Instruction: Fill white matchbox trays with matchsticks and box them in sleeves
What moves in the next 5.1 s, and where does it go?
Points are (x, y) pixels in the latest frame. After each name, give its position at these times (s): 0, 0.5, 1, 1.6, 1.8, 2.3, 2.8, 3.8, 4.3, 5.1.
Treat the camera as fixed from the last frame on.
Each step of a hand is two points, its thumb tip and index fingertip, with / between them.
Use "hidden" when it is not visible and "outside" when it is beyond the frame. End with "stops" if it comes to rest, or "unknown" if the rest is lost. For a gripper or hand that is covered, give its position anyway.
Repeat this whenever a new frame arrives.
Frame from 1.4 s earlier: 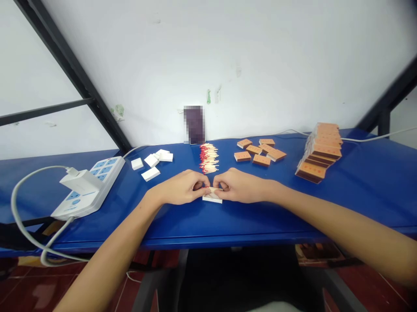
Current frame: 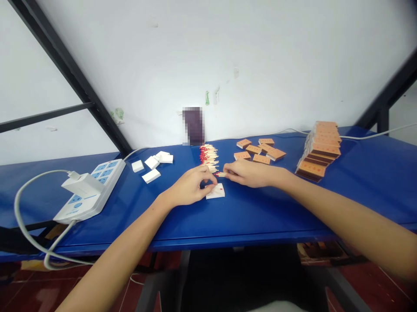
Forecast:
white matchbox tray: (216, 191) (216, 191) (213, 191) (211, 191) (211, 190) (209, 190) (210, 188) (209, 188) (211, 189) (210, 182)
small bunch of red-tipped matchsticks: (221, 174) (220, 175) (220, 175) (219, 176) (219, 176) (218, 169) (218, 172) (209, 182) (210, 185) (212, 185)
single red-tipped matchstick: (218, 188) (218, 188) (214, 189) (213, 189) (213, 186) (209, 179) (208, 183) hidden hidden hidden
left hand: (215, 184)/(217, 187) (212, 185)/(216, 189) (210, 189)/(215, 190) (209, 190)/(211, 191) (209, 189)/(209, 191) (205, 183)/(207, 185) (203, 183)/(209, 185) (200, 188)/(205, 179) (208, 195)/(206, 186) (213, 190)/(207, 179)
right hand: (226, 176)/(231, 181) (224, 177)/(231, 181) (224, 177)/(230, 182) (223, 177)/(230, 181) (223, 177)/(231, 181) (222, 173)/(228, 176) (222, 175)/(228, 178) (213, 184)/(219, 188) (217, 188)/(222, 192) (217, 186)/(215, 191)

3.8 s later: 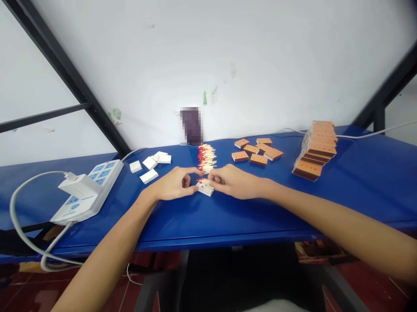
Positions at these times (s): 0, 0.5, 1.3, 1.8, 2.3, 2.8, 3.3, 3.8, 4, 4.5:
white matchbox tray: (206, 188) (208, 189) (208, 182) (211, 185) (209, 183) (211, 182) (209, 182) stops
left hand: (197, 188)/(202, 179) (206, 195)/(203, 186) (210, 190)/(204, 179) (212, 194)/(205, 183) (209, 191)/(208, 184) (210, 189)/(210, 177) (212, 193)/(208, 180) (210, 191)/(208, 177) (209, 188)/(208, 175) (209, 187)/(209, 180)
right hand: (210, 184)/(216, 188) (215, 188)/(219, 192) (214, 186)/(212, 191) (213, 183)/(212, 188) (215, 187)/(204, 193) (220, 182)/(209, 185) (220, 186)/(210, 192) (219, 184)/(214, 186) (217, 184)/(218, 188) (215, 179)/(219, 183)

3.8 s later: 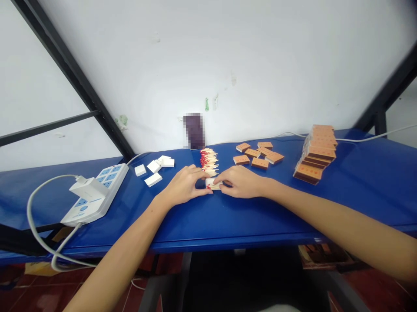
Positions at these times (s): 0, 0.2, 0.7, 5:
right hand: (222, 187)/(217, 189) (219, 187)/(220, 191) (217, 182)/(222, 186) (222, 176)/(212, 176)

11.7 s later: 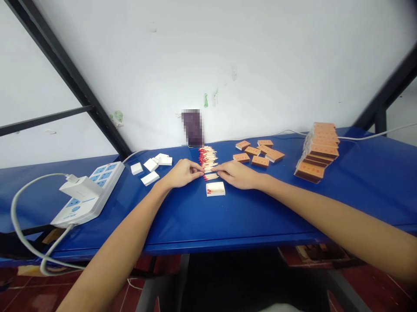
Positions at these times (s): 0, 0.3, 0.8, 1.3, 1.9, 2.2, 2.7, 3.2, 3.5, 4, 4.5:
small bunch of red-tipped matchsticks: (211, 177) (212, 177) (211, 176) (211, 176) (212, 175) (212, 175) (212, 175) (213, 175) (214, 180) (215, 185) (214, 185)
left hand: (204, 173)/(205, 174) (205, 175)/(205, 176) (210, 180)/(204, 178) (211, 178)/(205, 179) (211, 177)/(209, 176) (210, 177)/(210, 176) (207, 177)/(210, 177) (208, 177)/(208, 178) (212, 182)/(207, 187) (213, 188)/(211, 192) (212, 181)/(212, 188)
right hand: (219, 173)/(209, 174) (219, 174)/(209, 174) (213, 178)/(215, 181) (215, 177)/(215, 179) (215, 175)/(218, 178) (215, 175)/(220, 177) (216, 176)/(219, 177) (217, 176)/(220, 177) (218, 182)/(224, 186) (218, 188)/(226, 192) (220, 185)/(222, 189)

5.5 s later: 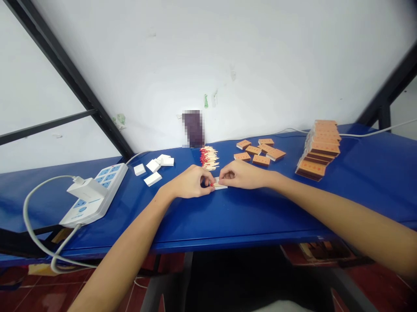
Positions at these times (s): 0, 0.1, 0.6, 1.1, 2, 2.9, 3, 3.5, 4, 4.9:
left hand: (213, 190)/(215, 188) (212, 190)/(215, 188) (214, 188)/(216, 185) (212, 188)/(214, 185) (216, 193)/(212, 185) (199, 167)/(204, 169) (197, 167)/(203, 169) (199, 171)/(202, 171) (201, 173)/(203, 173) (197, 168)/(196, 172)
right hand: (221, 184)/(226, 188) (220, 184)/(227, 188) (221, 183)/(227, 187) (223, 182)/(220, 185) (227, 169)/(226, 169) (224, 176)/(218, 177) (224, 175)/(215, 174) stops

